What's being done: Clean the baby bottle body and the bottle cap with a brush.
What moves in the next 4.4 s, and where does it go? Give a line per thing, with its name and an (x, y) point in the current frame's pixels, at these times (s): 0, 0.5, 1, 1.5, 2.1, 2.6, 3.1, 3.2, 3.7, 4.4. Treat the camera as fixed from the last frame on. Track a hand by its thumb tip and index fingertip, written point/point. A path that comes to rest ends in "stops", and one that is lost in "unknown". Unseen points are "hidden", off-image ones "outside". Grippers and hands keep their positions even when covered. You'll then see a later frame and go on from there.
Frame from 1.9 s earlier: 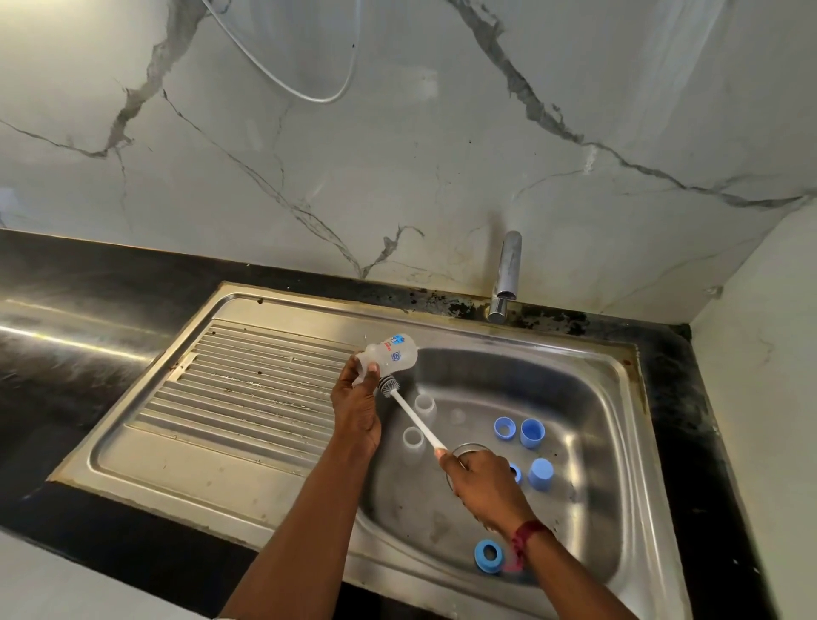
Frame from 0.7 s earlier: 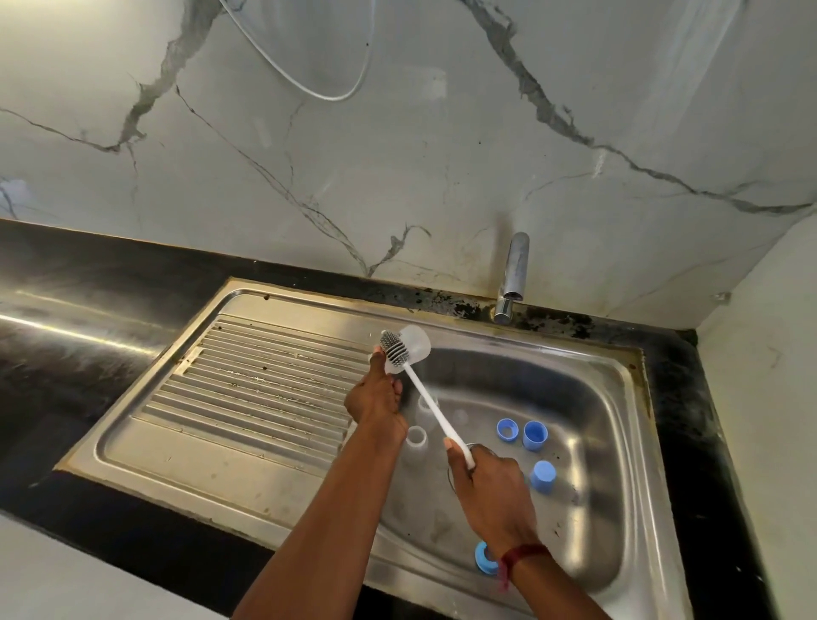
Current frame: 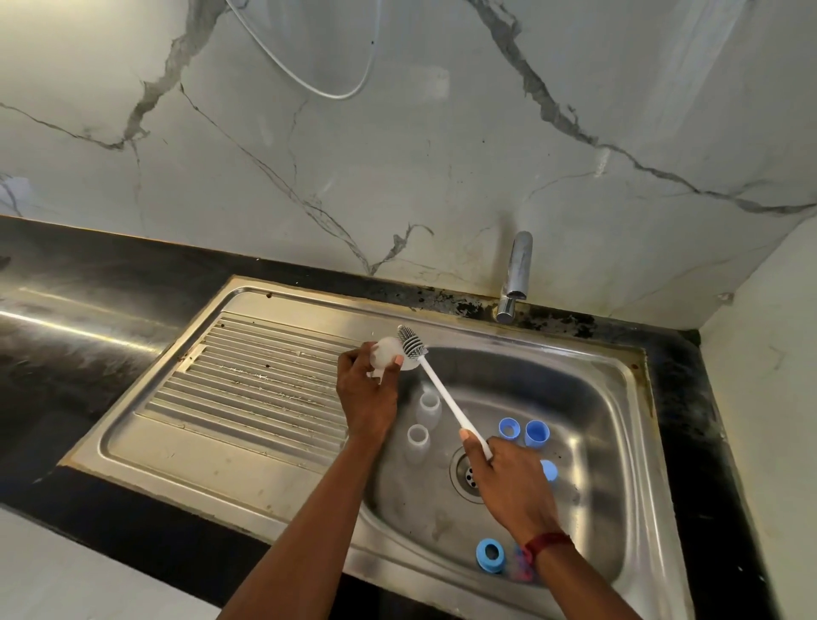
clear baby bottle: (393, 355) (395, 375) (403, 391) (406, 403) (408, 443) (414, 479) stops
white bottle brush: (447, 398) (445, 411) (458, 424) (454, 426) (478, 429) (499, 438) stops
left hand: (398, 361)/(379, 348) (392, 392)/(384, 359) (402, 402)/(403, 375) (406, 415)/(406, 383) (414, 451)/(407, 417) (415, 488)/(420, 457) (414, 482)/(421, 457) (414, 480)/(421, 456) (415, 480)/(418, 452) (444, 505)/(449, 500)
right hand: (468, 431)/(487, 474) (472, 446)/(492, 489) (484, 458)/(498, 499) (477, 459)/(502, 504) (495, 458)/(514, 503) (508, 471)/(517, 511) (507, 463)/(515, 494) stops

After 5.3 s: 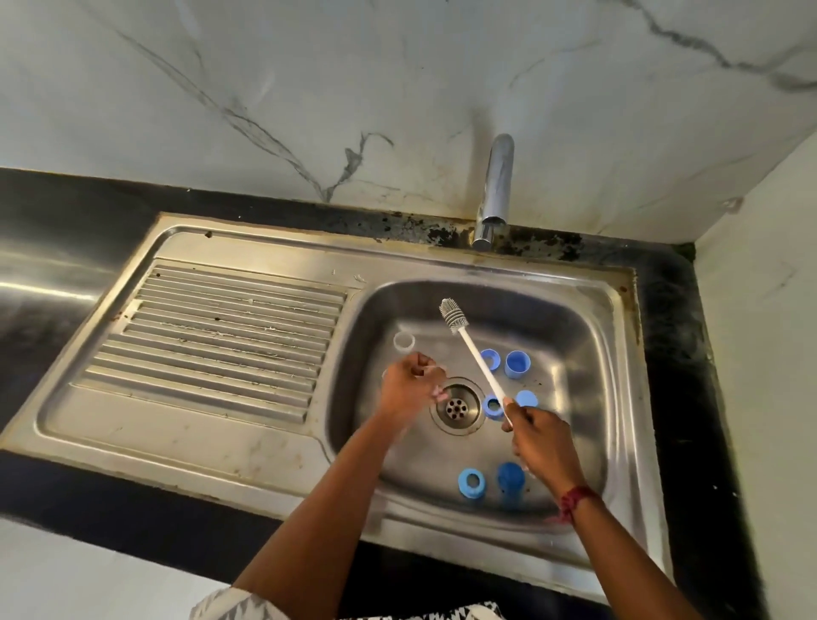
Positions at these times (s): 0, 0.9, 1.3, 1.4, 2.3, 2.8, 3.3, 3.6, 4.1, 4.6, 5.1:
white bottle brush: (484, 367) (456, 379) (460, 368) (459, 366) (433, 375) (424, 387) (410, 355) (406, 374) (401, 368) (422, 371) (425, 374)
clear bottle nipple: (434, 378) (378, 316) (366, 308) (366, 307) (356, 302) (351, 306) (334, 290) (329, 284) (317, 287) (291, 301) (341, 322)
left hand: (443, 383)/(439, 382) (386, 320)/(387, 316) (382, 309)/(387, 312) (382, 306)/(386, 308) (369, 299)/(376, 301) (358, 308)/(370, 303) (340, 286)/(348, 288) (332, 280)/(344, 276) (306, 273)/(319, 270) (278, 282)/(294, 285) (315, 302)/(370, 316)
right hand: (507, 397)/(503, 430) (490, 418)/(500, 443) (498, 409)/(516, 404) (504, 407)/(522, 396) (468, 410)/(482, 427) (442, 437)/(456, 432) (443, 390)/(448, 401) (434, 391)/(422, 426) (434, 386)/(436, 430) (448, 399)/(455, 423) (465, 395)/(465, 414)

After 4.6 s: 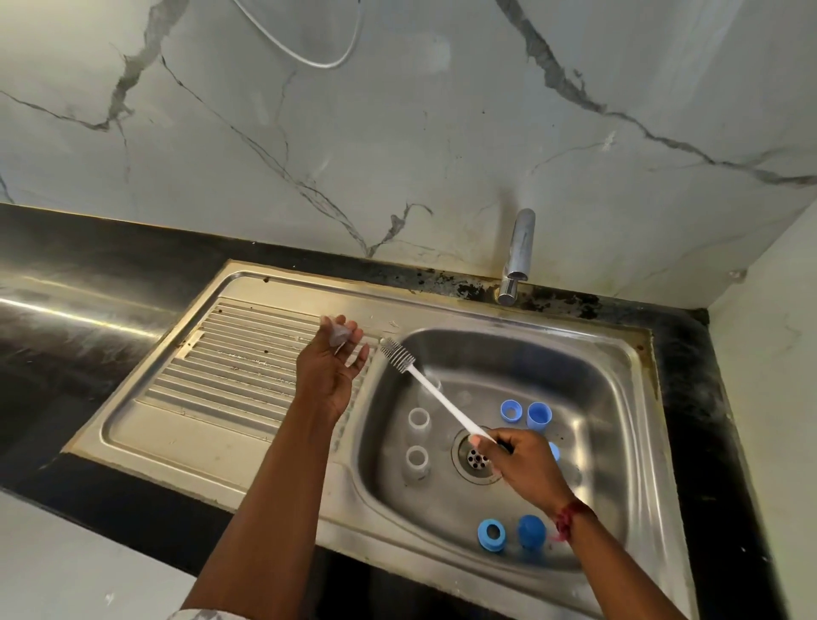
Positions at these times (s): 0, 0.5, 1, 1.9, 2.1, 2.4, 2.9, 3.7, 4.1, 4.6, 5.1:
white bottle brush: (449, 405) (452, 407) (459, 404) (457, 404) (455, 406) (453, 392) (454, 402) (458, 394) (456, 379) (458, 382) (449, 399)
clear bottle nipple: (338, 335) (380, 357) (384, 366) (379, 362) (379, 362) (387, 357) (382, 362) (379, 350) (392, 342) (388, 341) (376, 341)
left hand: (331, 318)/(344, 321) (361, 336)/(406, 352) (379, 361)/(392, 356) (376, 358)/(374, 354) (378, 358)/(378, 352) (390, 363)/(389, 354) (380, 368)/(384, 369) (365, 356)/(368, 348) (376, 350)/(381, 343) (383, 346)/(387, 346) (361, 342)/(366, 337)
right hand: (472, 434)/(478, 457) (489, 429)/(489, 448) (491, 429)/(506, 459) (493, 429)/(507, 460) (492, 432)/(505, 462) (492, 420)/(508, 454) (489, 430)/(508, 457) (493, 417)/(511, 451) (493, 403)/(516, 444) (495, 408)/(511, 445) (483, 420)/(502, 452)

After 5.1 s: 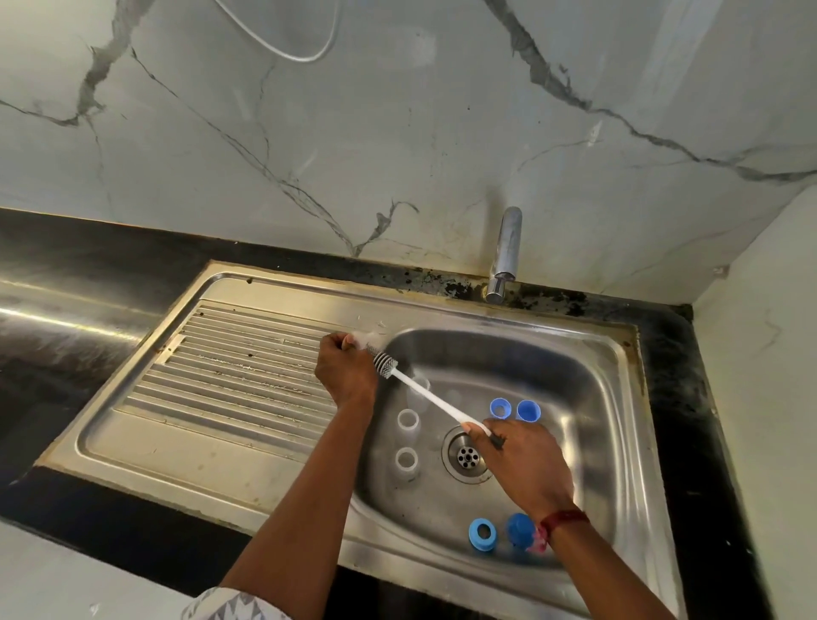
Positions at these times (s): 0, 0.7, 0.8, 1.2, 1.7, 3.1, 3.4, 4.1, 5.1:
white bottle brush: (438, 401) (447, 399) (442, 403) (445, 392) (445, 404) (485, 424) (488, 416) (490, 409) (497, 409)
clear bottle nipple: (363, 344) (363, 373) (362, 370) (375, 352) (383, 370) hidden hidden hidden (445, 488)
left hand: (348, 345)/(352, 340) (347, 379)/(355, 373) (351, 370)/(357, 370) (374, 364)/(374, 367) (385, 374)/(384, 377) (447, 464)/(450, 467) (462, 450)/(459, 452) (466, 463)/(467, 467) (488, 521)/(489, 508)
right hand: (472, 423)/(492, 454) (488, 413)/(519, 443) (480, 419)/(507, 453) (476, 413)/(495, 449) (478, 426)/(503, 468) (511, 457)/(525, 502) (512, 448)/(525, 492) (512, 435)/(525, 477) (520, 442)/(529, 478)

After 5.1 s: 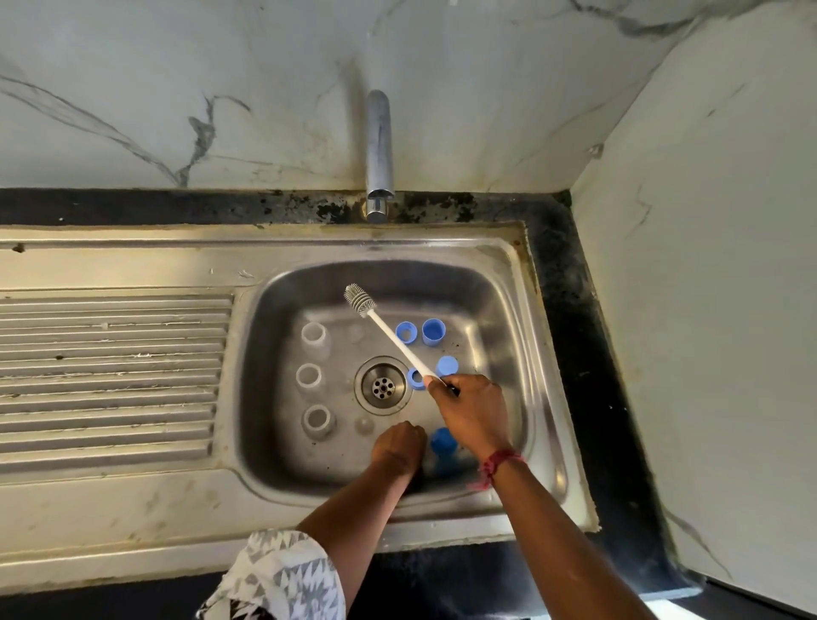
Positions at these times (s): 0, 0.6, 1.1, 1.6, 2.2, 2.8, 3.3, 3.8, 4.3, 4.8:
white bottle brush: (402, 346) (416, 349) (404, 379) (375, 379) (341, 378) (345, 358) (333, 376) (350, 362) (348, 355) (334, 362)
light blue bottle cap ring: hidden (384, 399) (301, 362) (268, 350) (250, 332) (261, 325) (240, 334) (235, 328) (242, 340) (255, 347)
left hand: (413, 448)/(412, 434) (382, 386)/(395, 403) (288, 349)/(321, 363) (260, 344)/(275, 344) (232, 329)/(240, 328) (244, 331)/(226, 307) (227, 341)/(202, 302) (217, 334)/(202, 313) (214, 340)/(241, 339) (242, 348)/(244, 363)
right hand: (431, 374)/(445, 408) (445, 389)/(449, 426) (447, 419)/(449, 435) (432, 427)/(444, 404) (391, 417)/(406, 393) (389, 389)/(412, 409) (368, 402)/(396, 421) (383, 404)/(404, 423) (383, 395)/(400, 423) (384, 394)/(402, 411)

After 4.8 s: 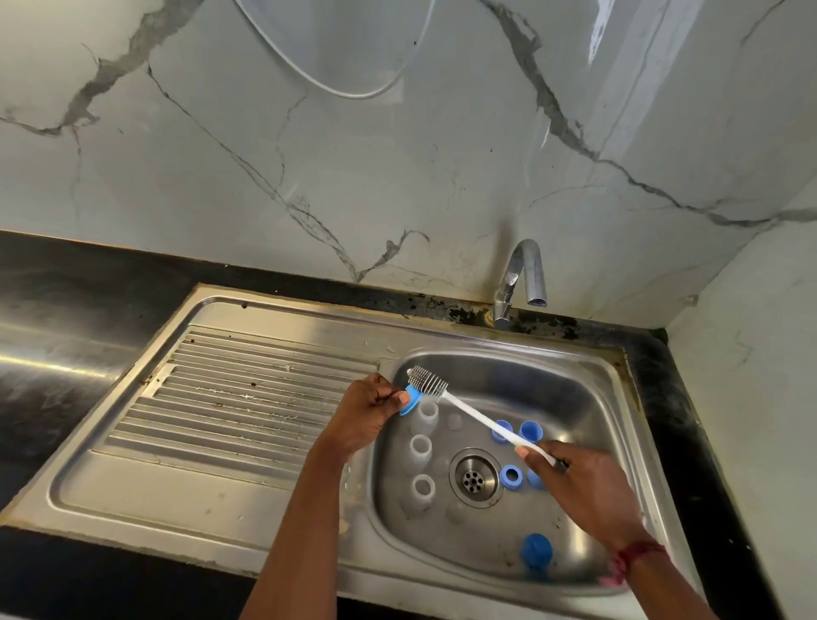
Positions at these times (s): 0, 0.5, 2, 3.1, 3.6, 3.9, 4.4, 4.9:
white bottle brush: (483, 418) (486, 421) (468, 432) (471, 422) (479, 421) (474, 422) (469, 440) (471, 418)
light blue bottle cap ring: (408, 400) (414, 389) (401, 371) (404, 383) (403, 393) (401, 390) (396, 377) (410, 400)
left hand: (403, 397)/(400, 410) (404, 386)/(409, 401) (404, 372)/(408, 377) (399, 378)/(410, 380) (392, 378)/(405, 386) (386, 378)/(403, 384) (384, 372)/(402, 374) (410, 382)/(400, 384)
right hand: (526, 450)/(533, 473) (526, 453)/(528, 467) (509, 460)/(530, 489) (509, 457)/(519, 482) (509, 448)/(539, 488) (509, 449)/(539, 490) (507, 462)/(536, 495) (504, 452)/(531, 496)

